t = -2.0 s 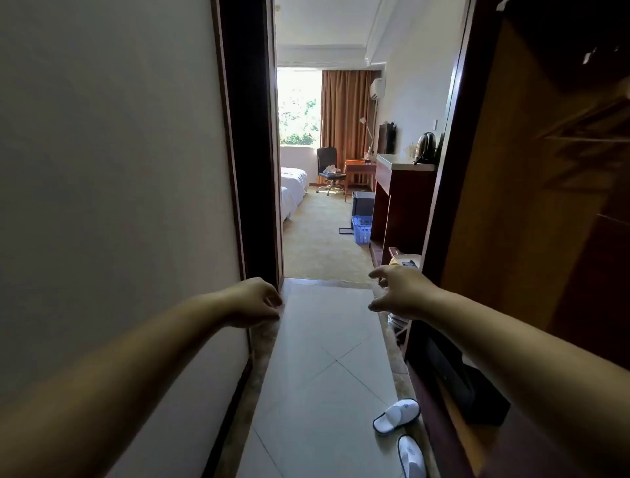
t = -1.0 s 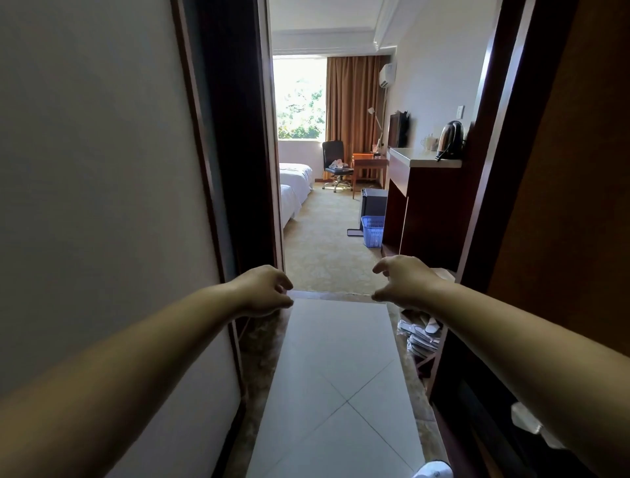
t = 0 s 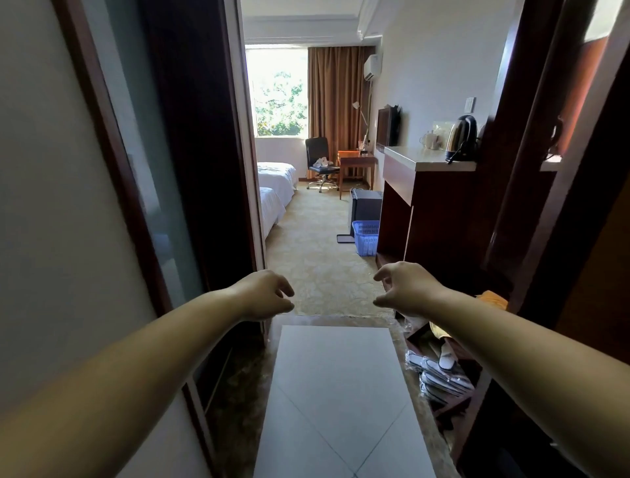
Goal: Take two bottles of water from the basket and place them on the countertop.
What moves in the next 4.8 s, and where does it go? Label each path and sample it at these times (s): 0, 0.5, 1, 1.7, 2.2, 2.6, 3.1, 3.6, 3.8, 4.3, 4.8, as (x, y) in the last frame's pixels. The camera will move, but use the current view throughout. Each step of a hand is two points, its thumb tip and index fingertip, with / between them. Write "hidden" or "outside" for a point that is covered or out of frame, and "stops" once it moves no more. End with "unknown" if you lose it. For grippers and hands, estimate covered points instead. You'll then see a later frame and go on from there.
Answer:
left hand: (293, 303)/(292, 291) (282, 257)/(283, 256) (304, 221)/(304, 221) (303, 203)/(304, 203) (296, 193)/(296, 193) (302, 190)/(302, 190) (316, 181)/(317, 182) (315, 177)/(316, 177) (312, 172)/(313, 172) (306, 171)/(307, 172) (312, 168)/(313, 168)
right hand: (371, 300)/(372, 275) (341, 262)/(346, 246) (353, 223)/(356, 217) (343, 206)/(346, 203) (324, 192)/(327, 190) (331, 186)/(331, 184) (344, 180)/(343, 178) (344, 175)/(342, 174) (339, 171)/(337, 170) (329, 171)/(327, 169) (333, 170)/(332, 169)

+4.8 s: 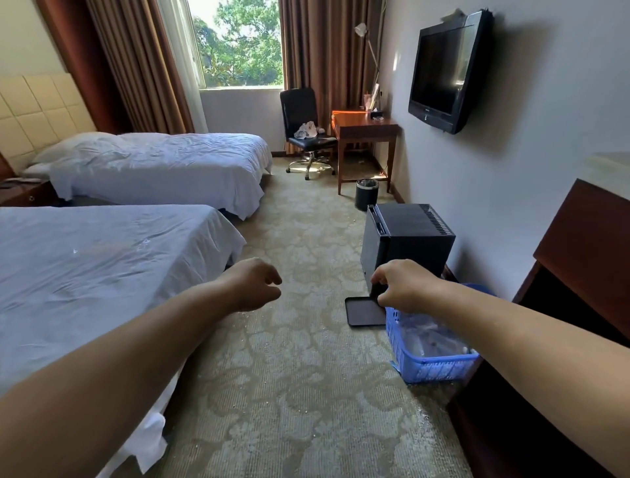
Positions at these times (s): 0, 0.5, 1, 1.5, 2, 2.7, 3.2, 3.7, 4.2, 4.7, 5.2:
left hand: (278, 287)/(281, 279) (320, 231)/(320, 228) (325, 202)/(326, 200) (325, 181)/(329, 181) (365, 173)/(369, 174) (436, 180)/(441, 183) (452, 188)/(457, 193) (449, 210)/(454, 216) (436, 271)/(439, 276) (412, 324)/(415, 328) (395, 336)/(403, 340)
right hand: (379, 297)/(369, 279) (390, 241)/(383, 229) (382, 214)/(380, 207) (363, 190)/(366, 187) (395, 185)/(398, 181) (460, 199)/(471, 195) (465, 211)/(480, 212) (453, 233)/(464, 237) (440, 289)/(449, 292) (421, 346)/(423, 346) (413, 351)/(422, 352)

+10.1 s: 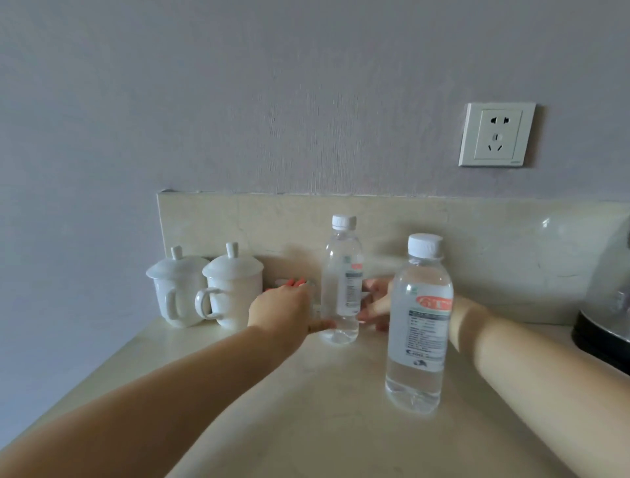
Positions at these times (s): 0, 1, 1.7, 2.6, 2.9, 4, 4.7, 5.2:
clear water bottle with white cap: (342, 280) (341, 275) (333, 268) stops
clear water bottle with white cap: (418, 325) (418, 325) (418, 325) (423, 323) (423, 324) (372, 276) stops
left hand: (337, 322)/(305, 300) (344, 331)/(324, 322) (321, 323)/(319, 317) (425, 424)/(383, 389) (423, 413)/(380, 384) (338, 327)/(329, 325) (335, 325)/(328, 325) (338, 327)/(331, 321)
right hand: (361, 320)/(360, 302) (350, 326)/(356, 303) (331, 322)/(345, 310) (412, 415)/(415, 353) (403, 409)/(437, 346) (363, 333)/(377, 310) (362, 328)/(380, 314) (362, 344)/(379, 327)

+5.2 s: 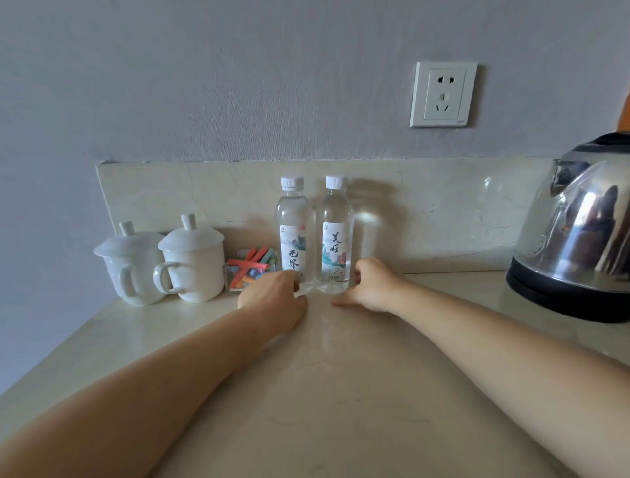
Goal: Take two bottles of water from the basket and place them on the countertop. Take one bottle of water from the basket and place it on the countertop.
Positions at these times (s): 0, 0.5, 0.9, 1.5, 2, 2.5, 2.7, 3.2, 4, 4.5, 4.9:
left hand: (304, 290)/(297, 285) (221, 348)/(217, 334) outside unknown
right hand: (326, 303)/(343, 287) (233, 367)/(229, 333) outside unknown

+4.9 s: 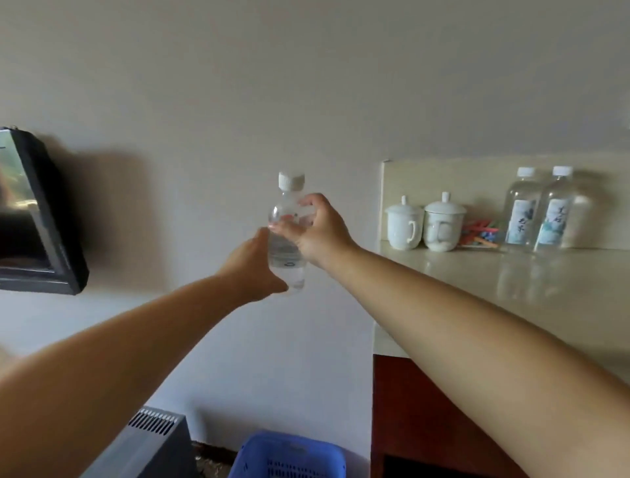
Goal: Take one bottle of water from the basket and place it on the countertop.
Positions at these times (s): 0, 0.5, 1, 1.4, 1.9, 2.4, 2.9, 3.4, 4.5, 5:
clear water bottle with white cap: (286, 235) (536, 231) (629, 232) (617, 222) (589, 214) (575, 214) (574, 213) (574, 214) hidden hidden
right hand: (264, 224)/(294, 205) (538, 220)/(555, 205) outside/(628, 205) outside/(619, 219) (583, 243)/(588, 233) (572, 244)/(572, 236) (572, 243)/(570, 235) (571, 244)/(572, 239) (411, 301)/(400, 290) (264, 438)/(256, 424)

